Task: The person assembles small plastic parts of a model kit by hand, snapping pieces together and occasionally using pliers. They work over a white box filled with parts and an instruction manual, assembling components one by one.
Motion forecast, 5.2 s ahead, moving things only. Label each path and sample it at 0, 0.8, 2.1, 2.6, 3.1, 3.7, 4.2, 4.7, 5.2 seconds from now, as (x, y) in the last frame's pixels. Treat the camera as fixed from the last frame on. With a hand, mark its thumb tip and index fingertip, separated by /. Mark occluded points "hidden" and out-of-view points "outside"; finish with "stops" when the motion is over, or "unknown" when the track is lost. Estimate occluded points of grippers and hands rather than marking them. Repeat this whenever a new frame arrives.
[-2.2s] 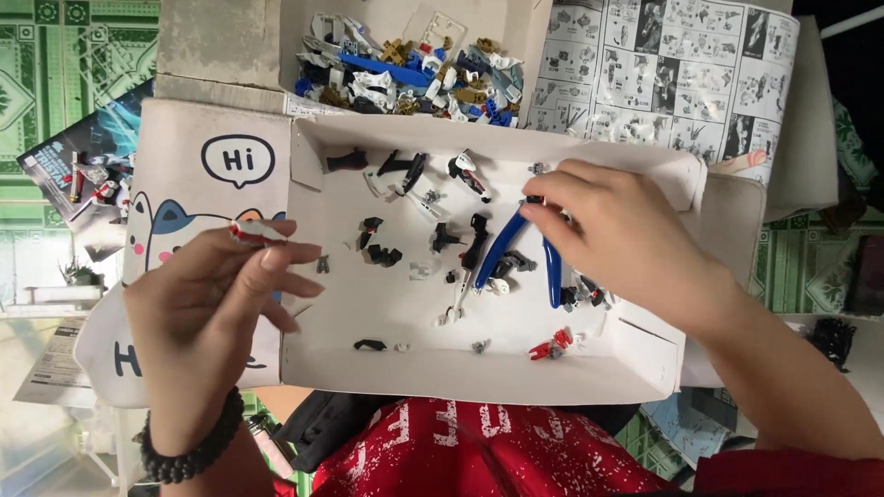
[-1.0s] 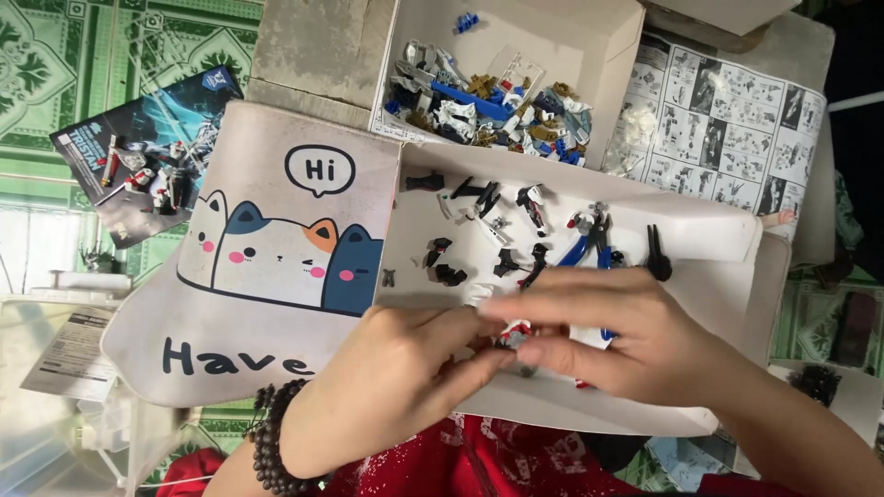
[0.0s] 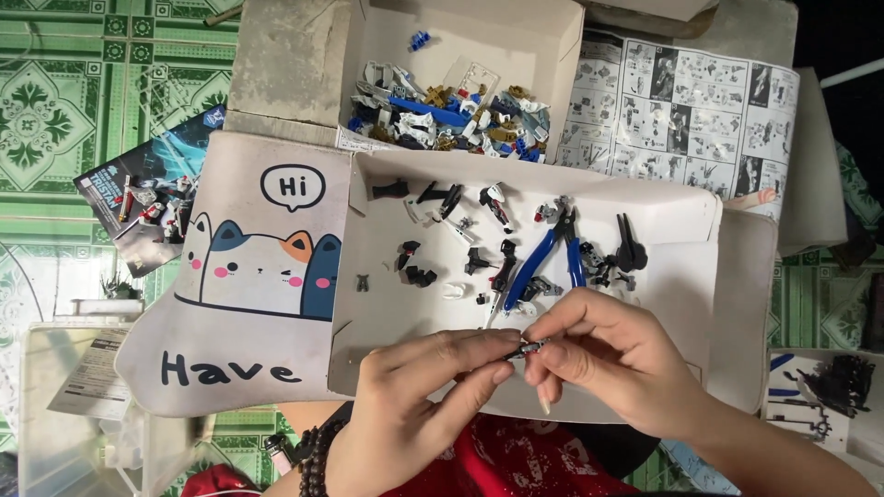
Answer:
red, white and gray model subassembly: (524, 349) (533, 350) (522, 376) (523, 380) (517, 388) (530, 377) (535, 403) (531, 410) (533, 411)
left hand: (502, 377)/(509, 349) (496, 368)/(514, 344) (499, 397)/(500, 381) (504, 398)/(492, 394) (501, 403)/(488, 396) (506, 385)/(509, 376) (509, 408)/(505, 396) (510, 420)/(506, 408) (511, 414)/(505, 401)
right hand: (551, 356)/(536, 344) (548, 373)/(544, 343) (531, 399)/(534, 361) (523, 398)/(531, 361) (527, 402)/(523, 381) (527, 394)/(535, 365) (536, 426)/(542, 385) (528, 447)/(545, 401) (524, 450)/(544, 397)

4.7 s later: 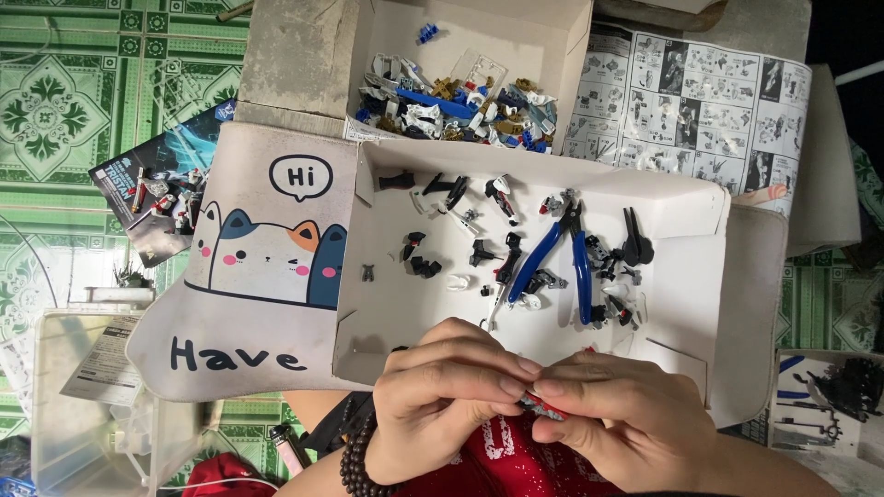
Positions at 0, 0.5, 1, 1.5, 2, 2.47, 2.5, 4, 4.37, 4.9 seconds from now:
red, white and gray model subassembly: (540, 405) (541, 405) (553, 382) (547, 370) (554, 374) (555, 375) (556, 375) (564, 353) (569, 368) (583, 394)
left hand: (520, 413)/(516, 401) (520, 408)/(515, 394) (518, 395)/(517, 379) (518, 390)/(515, 376) (527, 403)/(528, 385) (536, 409)/(533, 392) (535, 408)/(533, 391) (473, 356)/(478, 344) (518, 380)/(519, 367) (558, 398)/(555, 385)
right hand: (536, 440)/(554, 395) (532, 443)/(554, 392) (552, 408)/(552, 368) (565, 381)/(550, 357) (564, 386)/(550, 363) (572, 375)/(550, 363) (572, 376)/(550, 363) (580, 372)/(573, 345) (585, 380)/(581, 349) (581, 414)/(578, 385)

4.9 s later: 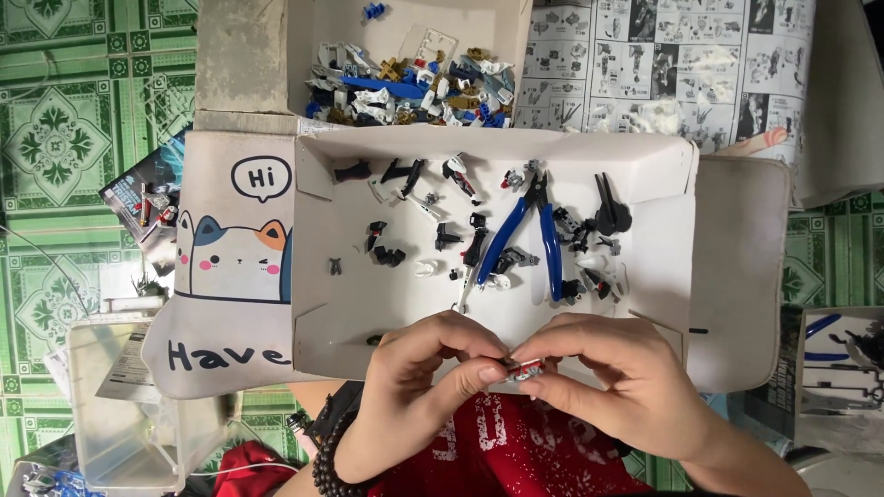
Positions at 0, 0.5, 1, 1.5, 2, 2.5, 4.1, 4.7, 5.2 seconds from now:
red, white and gray model subassembly: (525, 370) (535, 367) (539, 374) (541, 376) (541, 392) (519, 389) (579, 140) (562, 129) (564, 125)
left hand: (498, 375)/(495, 363) (520, 381)/(524, 370) (518, 369)/(533, 362) (527, 388)/(534, 374) (511, 419)/(532, 390) (476, 416)/(510, 364) (359, 300)/(352, 259) unknown
right hand: (528, 391)/(519, 361) (536, 380)/(545, 357) (525, 384)/(550, 364) (540, 379)/(555, 371) (528, 405)/(551, 392) (527, 388)/(521, 377) (609, 149)/(593, 147) (579, 136)/(566, 137) (587, 129)/(562, 154)

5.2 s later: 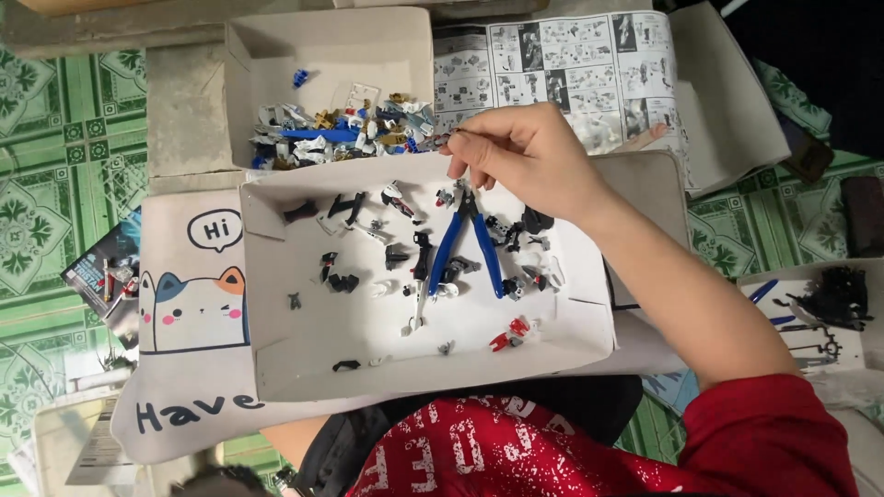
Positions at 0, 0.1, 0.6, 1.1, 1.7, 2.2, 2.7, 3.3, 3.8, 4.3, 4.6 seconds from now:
red, white and gray model subassembly: (439, 139) (441, 145) (437, 160) (445, 99) (419, 69) (406, 103) (402, 104) (397, 104) (404, 124) stops
small dark gray plastic piece: hidden hidden hidden hidden (357, 79) (387, 110) hidden hidden hidden hidden hidden
left hand: outside/(438, 477) (412, 434)/(449, 410) (519, 248)/(525, 263) (479, 219)/(500, 217) (332, 88)/(338, 75) (372, 124)/(368, 109) (366, 123)/(372, 95) (372, 130)/(366, 109) (373, 152)/(368, 131) (359, 143)/(351, 135) (353, 137)/(348, 130)
right hand: (454, 139)/(446, 162) (455, 143)/(447, 161) (457, 167)/(449, 167) (466, 111)/(452, 111) (442, 87)/(427, 73) (417, 120)/(403, 96) (413, 128)/(398, 86) (415, 132)/(400, 92) (411, 148)/(396, 102) (418, 148)/(402, 105) (422, 149)/(408, 101)

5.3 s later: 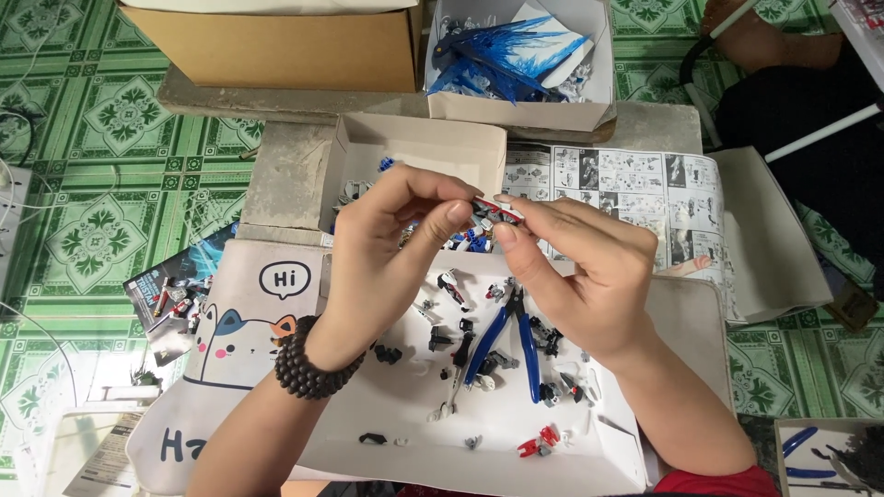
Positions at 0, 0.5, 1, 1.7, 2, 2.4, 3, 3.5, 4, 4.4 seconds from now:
red, white and gray model subassembly: (497, 211) (506, 227) (516, 248) (517, 262) (524, 264) (526, 269) (515, 249) (513, 258) (528, 268) (528, 255)
left hand: (468, 214)/(465, 200) (473, 225)/(468, 217) (479, 247)/(482, 241) (487, 261)/(482, 260) (492, 267)/(485, 264) (493, 270)/(489, 267) (494, 248)/(489, 238) (495, 255)/(488, 247) (498, 261)/(491, 250) (506, 252)/(502, 241)
right hand: (500, 232)/(501, 198) (492, 234)/(505, 186) (497, 246)/(511, 199) (501, 258)/(515, 209) (502, 267)/(521, 208) (497, 277)/(514, 214) (494, 271)/(506, 211) (507, 275)/(500, 229) (504, 283)/(513, 230) (511, 271)/(511, 227)

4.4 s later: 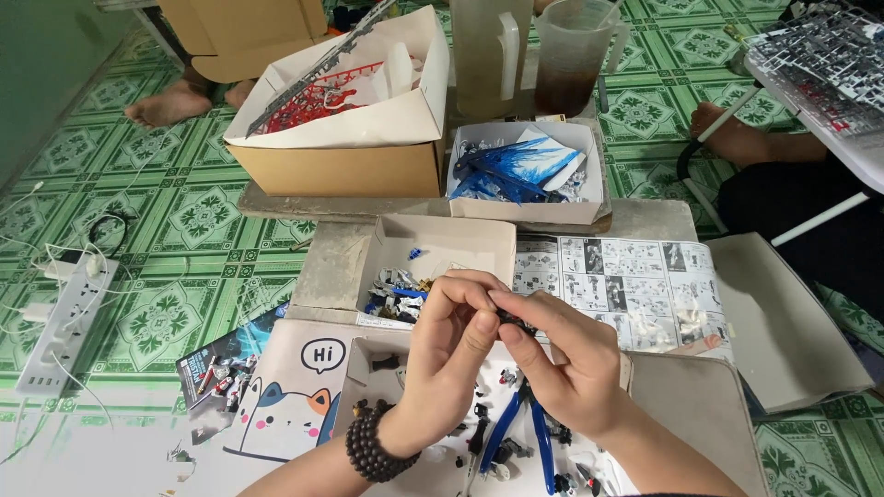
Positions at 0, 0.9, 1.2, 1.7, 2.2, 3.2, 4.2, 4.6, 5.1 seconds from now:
red, white and gray model subassembly: (512, 320) (509, 351) (511, 353) (534, 337) (523, 318) (532, 390) (528, 452) (507, 364) (492, 333)
left hand: (495, 318)/(492, 309) (508, 354)/(500, 348) (507, 353)/(497, 351) (504, 363)/(504, 322) (502, 331)/(505, 316) (532, 386)/(510, 381) (522, 432)/(494, 432) (492, 373)/(472, 342) (426, 473)/(440, 463)
right hand: (502, 334)/(497, 298) (512, 368)/(527, 351) (515, 367)/(526, 353) (547, 349)/(540, 315) (522, 331)/(522, 317) (535, 403)/(528, 373) (527, 456)/(525, 429) (509, 374)/(508, 354) (507, 344)/(491, 323)

